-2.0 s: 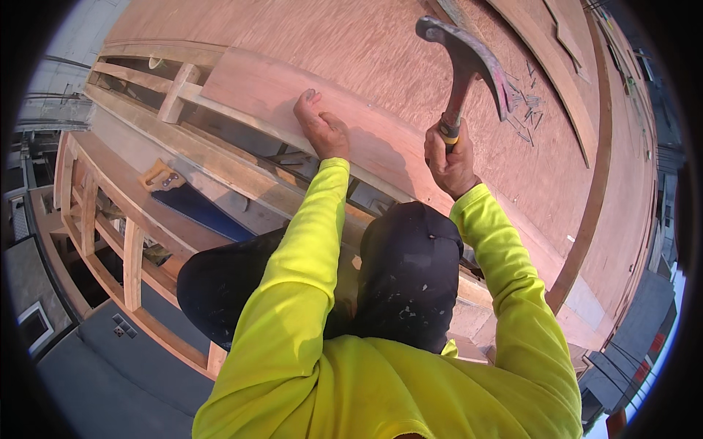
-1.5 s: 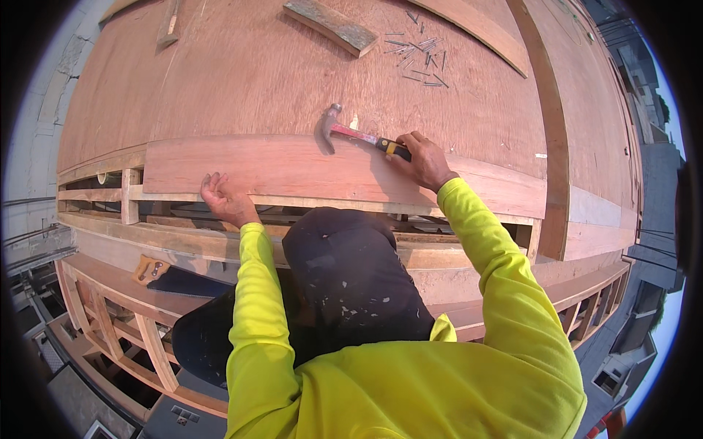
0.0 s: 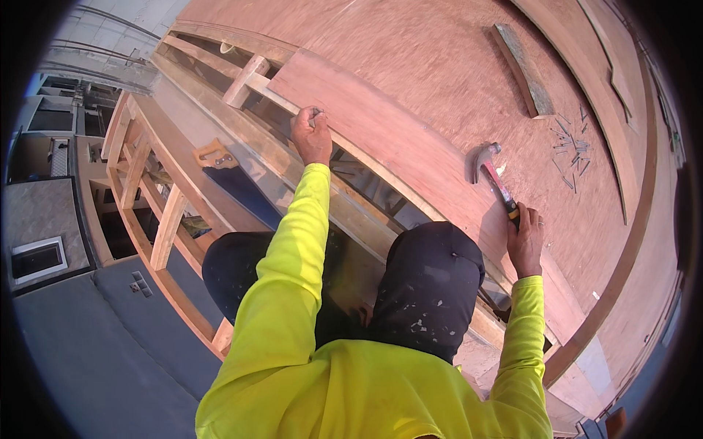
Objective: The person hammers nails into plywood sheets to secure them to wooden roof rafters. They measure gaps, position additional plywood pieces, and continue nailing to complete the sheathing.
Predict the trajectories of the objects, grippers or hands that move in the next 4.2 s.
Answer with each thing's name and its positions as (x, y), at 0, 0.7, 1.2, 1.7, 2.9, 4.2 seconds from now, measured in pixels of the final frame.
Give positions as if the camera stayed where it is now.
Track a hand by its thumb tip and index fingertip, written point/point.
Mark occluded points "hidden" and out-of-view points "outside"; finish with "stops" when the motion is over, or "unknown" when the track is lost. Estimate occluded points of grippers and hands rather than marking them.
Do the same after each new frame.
claw hammer with red shaft and black-yellow grip: (500, 189) (380, 115) (355, 117) (358, 105) (364, 83) (489, 184)
small bunch of nails: (315, 113) (318, 114) (321, 114) hidden (308, 177) (302, 177)
left hand: (322, 116)/(319, 111) (321, 114)/(319, 109) (323, 115)/(322, 111) (336, 162)/(316, 149) (320, 188)/(309, 174) (308, 178)/(298, 169)
right hand: (510, 223)/(518, 203) (388, 151)/(395, 136) (370, 145)/(375, 128) (367, 138)/(371, 117) (362, 123)/(375, 121) (532, 189)/(534, 184)

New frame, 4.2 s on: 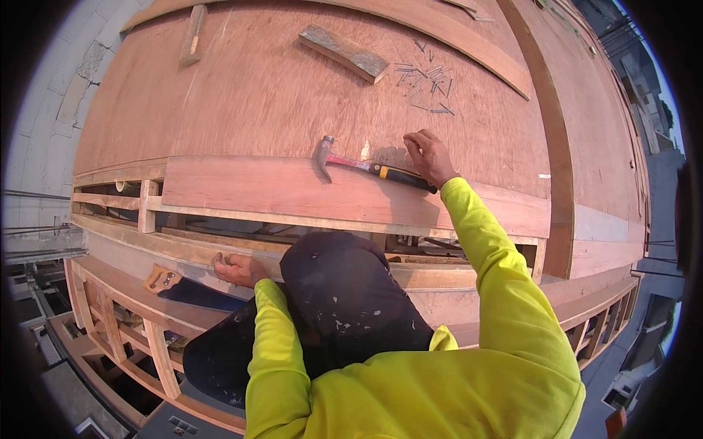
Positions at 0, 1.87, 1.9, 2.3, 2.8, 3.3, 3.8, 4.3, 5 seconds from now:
claw hammer with red shaft and black-yellow grip: (368, 167) (340, 172) (337, 175) (271, 160) (229, 146) (235, 153) (218, 137) (350, 159) (364, 158)
small bunch of nails: (224, 259) (216, 164) (218, 164) (220, 156) (221, 157) (197, 169) (199, 189) (199, 193) (315, 160)
left hand: (228, 257)/(218, 254) (217, 168)/(215, 166) (219, 167)/(217, 164) (222, 159)/(219, 157) (222, 159)/(221, 157) (208, 176)/(199, 169) (213, 198)/(200, 188) (205, 197)/(198, 189) (308, 180)/(311, 163)
right hand: (407, 143)/(407, 137) (353, 183)/(351, 168) (348, 188)/(347, 173) (288, 183)/(283, 165) (246, 170)/(233, 147) (254, 166)/(241, 147) (239, 161)/(231, 139) (371, 164)/(369, 149) (388, 161)/(386, 154)

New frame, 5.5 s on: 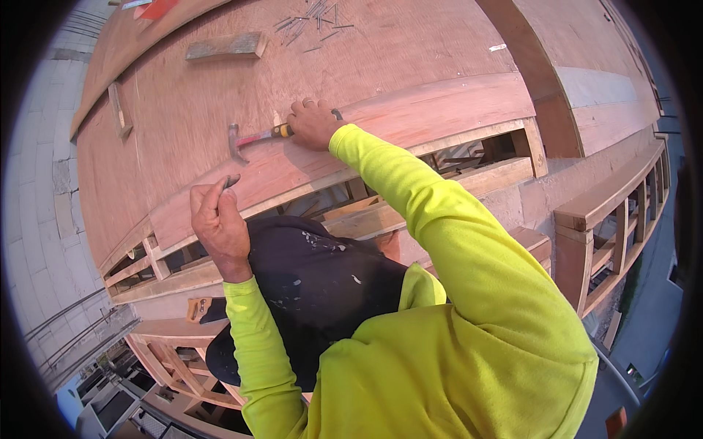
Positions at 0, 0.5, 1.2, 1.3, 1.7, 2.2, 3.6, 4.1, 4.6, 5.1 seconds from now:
claw hammer with red shaft and black-yellow grip: (269, 134) (424, 127) (440, 165) (436, 156) (442, 147) (432, 153) (426, 106) (426, 161) (390, 149) (363, 103)
small bunch of nails: (231, 181) (336, 114) (378, 136) (379, 137) (381, 139) (324, 139) (247, 170) (232, 180) (161, 228) (154, 325)
left hand: (229, 195)/(229, 179) (340, 127)/(340, 116) (381, 141)/(379, 136) (382, 141)/(380, 137) (384, 141)/(384, 137) (332, 140)/(325, 133) (234, 172)/(248, 165) (217, 188)/(229, 183) (163, 228)/(160, 219) (156, 326)/(151, 317)
right hand: (289, 136)/(290, 119) (433, 164)/(437, 156) (452, 206)/(457, 187) (448, 201)/(453, 179) (448, 195)/(452, 167) (456, 190)/(457, 164) (439, 165)/(448, 154) (436, 200)/(446, 188) (422, 173)/(425, 154) (355, 140)/(342, 119)

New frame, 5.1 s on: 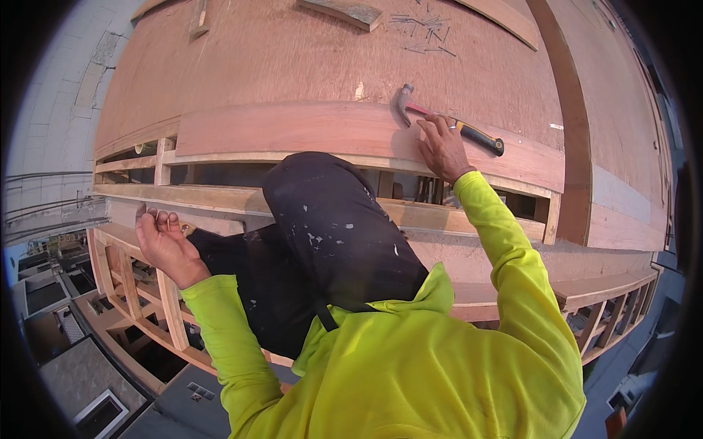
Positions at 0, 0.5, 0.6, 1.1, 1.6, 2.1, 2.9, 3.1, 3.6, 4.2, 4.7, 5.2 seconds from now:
small bunch of nails: (145, 211) (158, 208) (159, 210) (171, 185) (233, 129) (230, 139) (223, 148) (223, 148) (220, 149) (222, 148) (230, 141) (180, 163)
left hand: (147, 212)/(145, 201) (156, 209)/(158, 203) (156, 212)/(158, 206) (172, 188)/(173, 177) (233, 134)/(239, 124) (232, 143)/(237, 135) (225, 151)/(230, 145) (225, 151)/(230, 145) (224, 152)/(228, 145) (226, 152)/(229, 144) (229, 142)/(238, 135) (186, 170)/(189, 160)
right hand: (422, 142)/(421, 119) (426, 137)/(435, 110) stops

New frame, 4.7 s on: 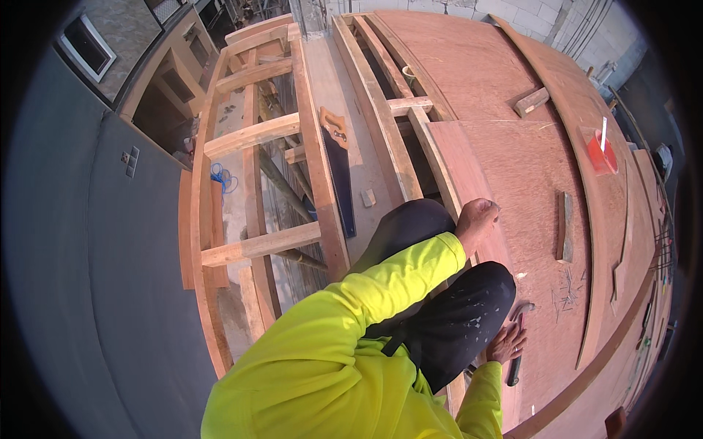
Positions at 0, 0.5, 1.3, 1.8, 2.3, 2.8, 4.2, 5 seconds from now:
small bunch of nails: (493, 206) (496, 182) hidden hidden hidden hidden hidden hidden
left hand: (495, 208)/(498, 211) (494, 192)/(496, 189) (283, 278)/(252, 274) (289, 285)/(249, 274) (271, 274)/(249, 270) (324, 246)/(309, 231) (359, 271)/(359, 261) (328, 150)/(328, 150)
right hand: (504, 327)/(518, 325) (510, 323)/(524, 320) (506, 329)/(520, 323) (501, 329)/(517, 323) (495, 327)/(514, 324) (493, 323)/(510, 321) (451, 360)/(452, 362) (413, 413)/(403, 411)

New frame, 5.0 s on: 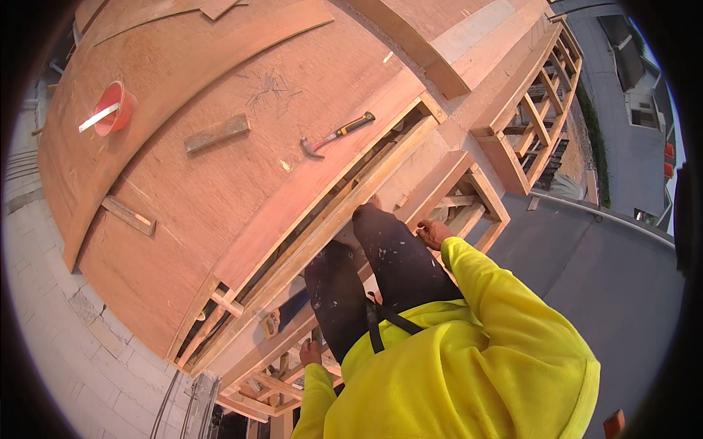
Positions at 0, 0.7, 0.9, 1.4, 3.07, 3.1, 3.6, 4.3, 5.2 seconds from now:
left hand: (312, 339)/(307, 335) (308, 242)/(292, 235) (310, 249)/(293, 244) (302, 137)/(287, 135) outside outside outside outside unknown
right hand: (417, 228)/(418, 225) (483, 207)/(478, 204) (486, 194)/(482, 191) (495, 118)/(489, 116) outside outside outside outside unknown

